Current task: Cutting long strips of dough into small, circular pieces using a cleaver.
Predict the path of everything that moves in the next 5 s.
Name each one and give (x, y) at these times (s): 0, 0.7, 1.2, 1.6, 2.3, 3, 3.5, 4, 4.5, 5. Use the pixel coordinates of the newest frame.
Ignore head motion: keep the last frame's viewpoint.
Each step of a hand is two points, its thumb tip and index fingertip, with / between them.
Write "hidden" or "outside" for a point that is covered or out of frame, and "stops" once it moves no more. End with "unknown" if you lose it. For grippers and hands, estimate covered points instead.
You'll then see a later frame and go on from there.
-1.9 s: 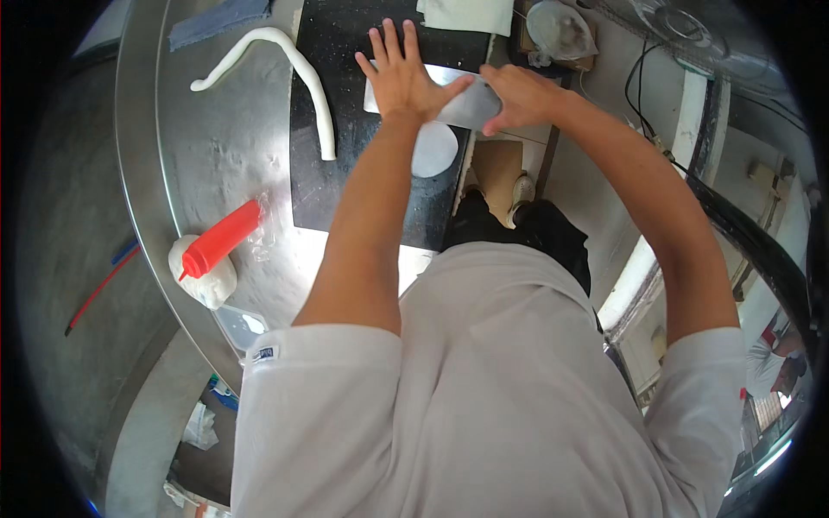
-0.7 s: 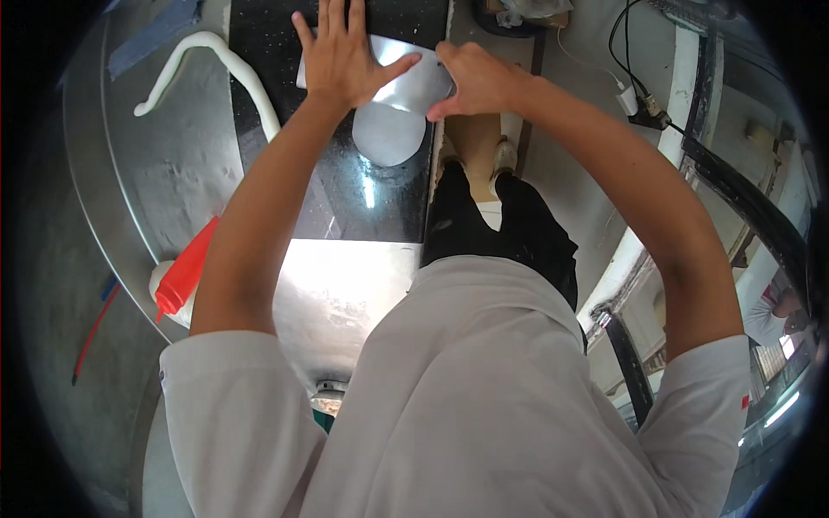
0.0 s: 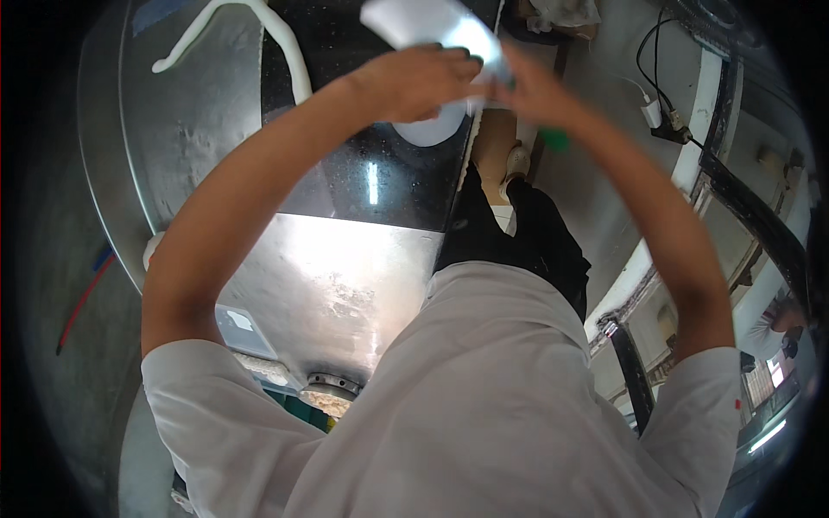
green-handled cleaver: (460, 39) (479, 195) (481, 137) (470, 88) outside (231, 72) (230, 110) (236, 133) (180, 213) (232, 263)
black-handled knife: hidden hidden outside outside outside outside (235, 100) (204, 117) (193, 191) outside
round dough piece: (429, 123) (415, 88) (320, 24) outside outside stops
left hand: (434, 105)/(489, 88) (407, 93)/(405, 77) (329, 25)/(325, 21) outside outside (317, 73)/(329, 98) (302, 102)/(318, 121) (319, 130)/(327, 148) (296, 281)/(305, 258) (358, 330)/(361, 312)
right hand: (480, 84)/(487, 43) (513, 219)/(519, 193) (528, 169)/(538, 142) (527, 115)/(529, 87) outside outside (274, 51)/(291, 21) (237, 66)/(252, 27) (267, 99)/(286, 82) outside

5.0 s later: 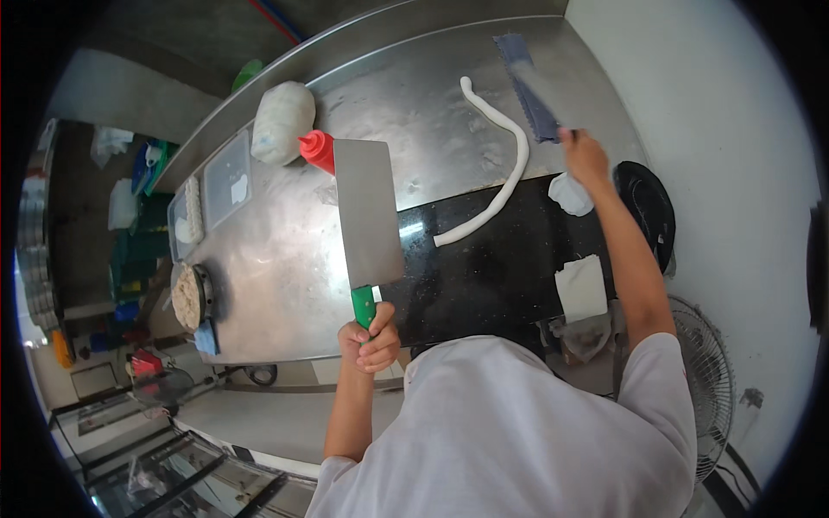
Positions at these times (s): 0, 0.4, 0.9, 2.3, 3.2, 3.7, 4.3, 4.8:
green-handled cleaver: (368, 231) (419, 248) (543, 321) (420, 358) (543, 332) (403, 341) (388, 351) (413, 330)
black-handled knife: (547, 104) (604, 134) (609, 155) stops
left hand: (363, 336)/(369, 331) (444, 332)/(438, 329) (517, 392)/(519, 365) (421, 354)/(416, 348) (564, 340)/(561, 326) (391, 358)/(388, 340) (345, 376)/(307, 359) (351, 367)/(331, 364)
right hand: (562, 129)/(575, 140) (609, 152)/(622, 142) (533, 345)/(535, 341) (434, 384)/(445, 377) (543, 354)/(557, 336) (422, 360)/(427, 352) (413, 360)/(413, 356) (450, 350)/(443, 343)

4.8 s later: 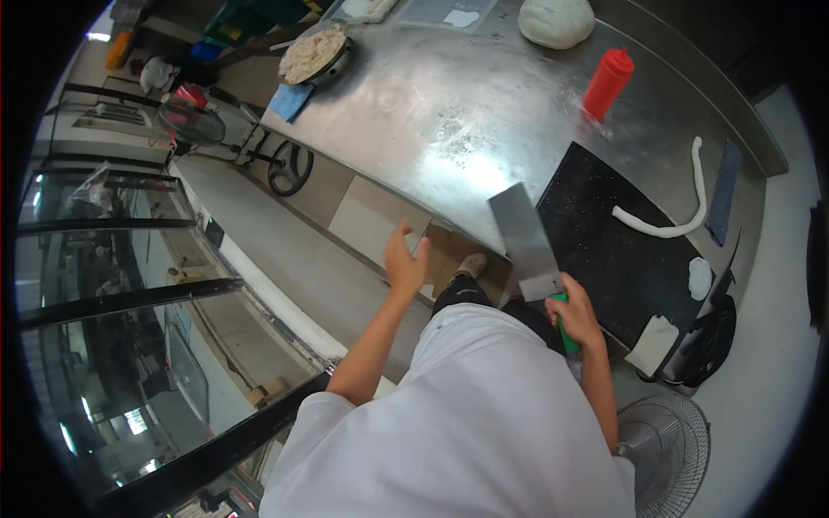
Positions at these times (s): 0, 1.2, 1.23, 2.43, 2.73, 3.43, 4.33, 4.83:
green-handled cleaver: (531, 255) (607, 343) (602, 356) (616, 353) (619, 356) (545, 296) (582, 302) (593, 308)
round dough piece: hidden (597, 269) (588, 278) hidden hidden hidden (594, 290) (594, 290)
left hand: (427, 239)/(407, 220) (590, 265)/(596, 259) (580, 282)/(587, 278) (570, 327)/(605, 297) (573, 333)/(608, 310) (575, 308)/(615, 290) (585, 318)/(635, 317) (595, 322)/(645, 303)
right hand: (548, 299)/(544, 288) (583, 355)/(576, 355) (578, 371)/(570, 371) (611, 375)/(594, 370) (614, 372)/(598, 374) (538, 309)/(537, 322) (552, 306)/(570, 329) (562, 324)/(591, 335)

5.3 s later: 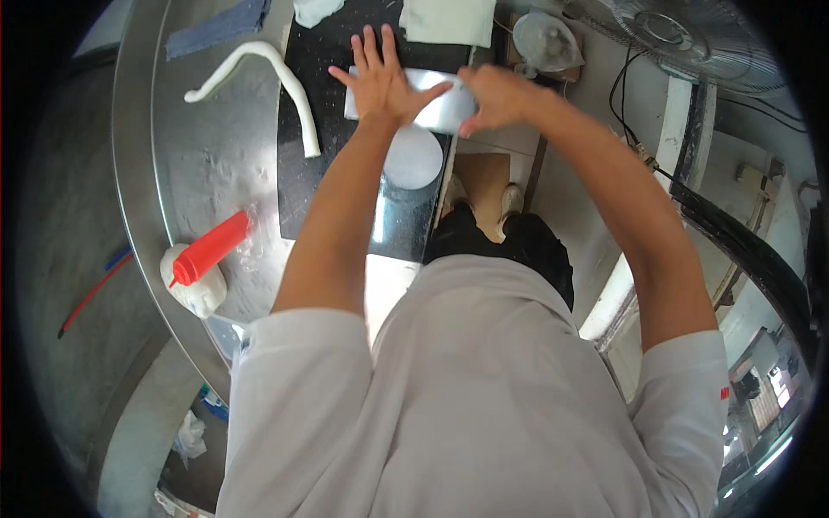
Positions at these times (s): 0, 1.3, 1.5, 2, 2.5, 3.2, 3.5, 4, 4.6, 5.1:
green-handled cleaver: (438, 104) (448, 154) (442, 186) (456, 197) (445, 120) (363, 102) (374, 116) (517, 138) (547, 101) (475, 7)
round dough piece: (413, 158) (412, 174) (411, 180) (363, 68) (308, 7) stops
round dough piece: hidden hidden hidden hidden hidden (310, 145) (317, 153) (406, 189) hidden hidden
left hand: (448, 85)/(386, 26) (414, 161)/(432, 151) (405, 160)/(413, 156) (385, 59)/(375, 54) (310, 35)/(296, 38) (331, 164)/(318, 152) (330, 153)/(318, 146) (416, 176)/(408, 161) (474, 136)/(434, 95) (474, 172)/(434, 136)
right hand: (467, 139)/(470, 90) (462, 181)/(472, 156) (472, 213)/(480, 188) (491, 224)/(502, 200) (489, 140)/(495, 117) (411, 88)/(406, 75) (416, 109)/(407, 89) (529, 178)/(538, 163) (558, 128)/(560, 142) (489, 17)/(506, 37)

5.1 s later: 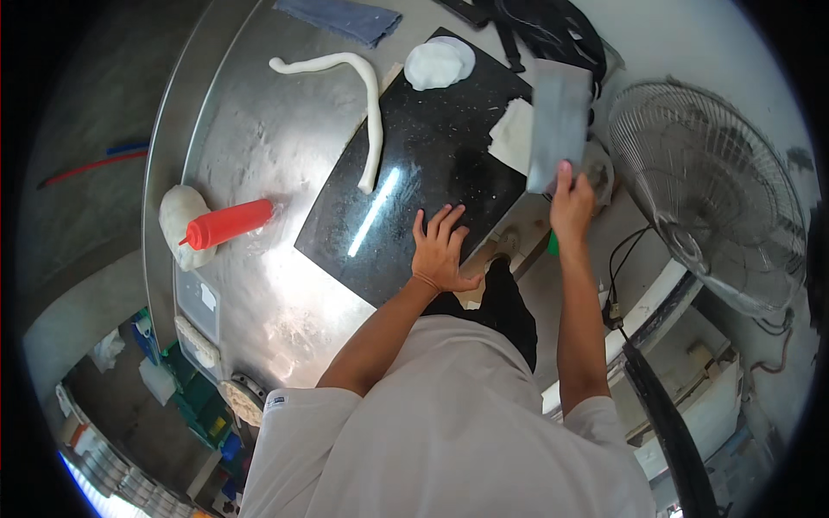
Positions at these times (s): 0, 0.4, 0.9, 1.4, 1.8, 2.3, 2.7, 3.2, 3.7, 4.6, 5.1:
green-handled cleaver: (557, 145) (564, 205) (452, 279) (462, 228) (465, 236) (469, 222) (486, 227) (476, 209) (498, 177) (449, 313) (522, 231)
left hand: (480, 274)/(466, 231) (486, 243)/(485, 213) (472, 243)/(454, 196) (485, 220)/(482, 159) (486, 240)/(494, 177) (486, 216)/(477, 152) (504, 220)/(491, 152) (502, 205)/(509, 139) (484, 195)/(504, 144) (414, 214)/(421, 199) (404, 230)/(409, 223)
right hand: (563, 163)/(564, 180) (567, 224)/(558, 245) (458, 304)/(477, 283) (470, 261)/(492, 229) (468, 277)/(498, 245) (483, 255)/(497, 212) (494, 260)/(517, 222) (482, 248)/(506, 206) (502, 193)/(515, 168) (469, 341)/(478, 322) (534, 268)/(541, 246)

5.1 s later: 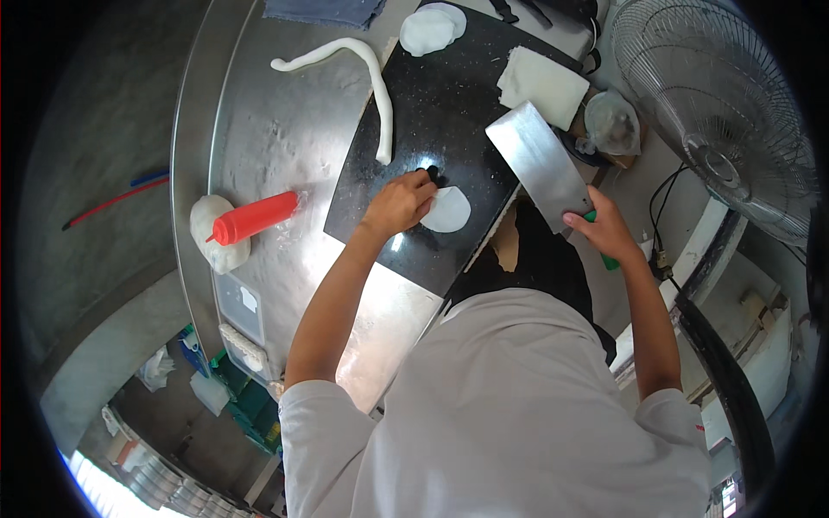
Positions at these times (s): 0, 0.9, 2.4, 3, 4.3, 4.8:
green-handled cleaver: (549, 181) (530, 224) (519, 222) (517, 221) (532, 194) (504, 154)
long dough strip: (359, 48) (359, 48) (359, 48) (359, 48) (359, 48) (345, 101)
round dough piece: (444, 210) (444, 210) (444, 210) (446, 207) (416, 43) (416, 43)
left hand: (429, 199)/(433, 191) (438, 187)/(440, 181) (441, 179)/(441, 174) (441, 175)/(435, 171) (389, 69)/(368, 57) (371, 195)/(355, 189)
right hand: (568, 218)/(571, 194) (536, 257)/(547, 241) (524, 255)/(534, 239) (522, 255)/(531, 237) (552, 228)/(563, 218) (538, 181)/(545, 169)

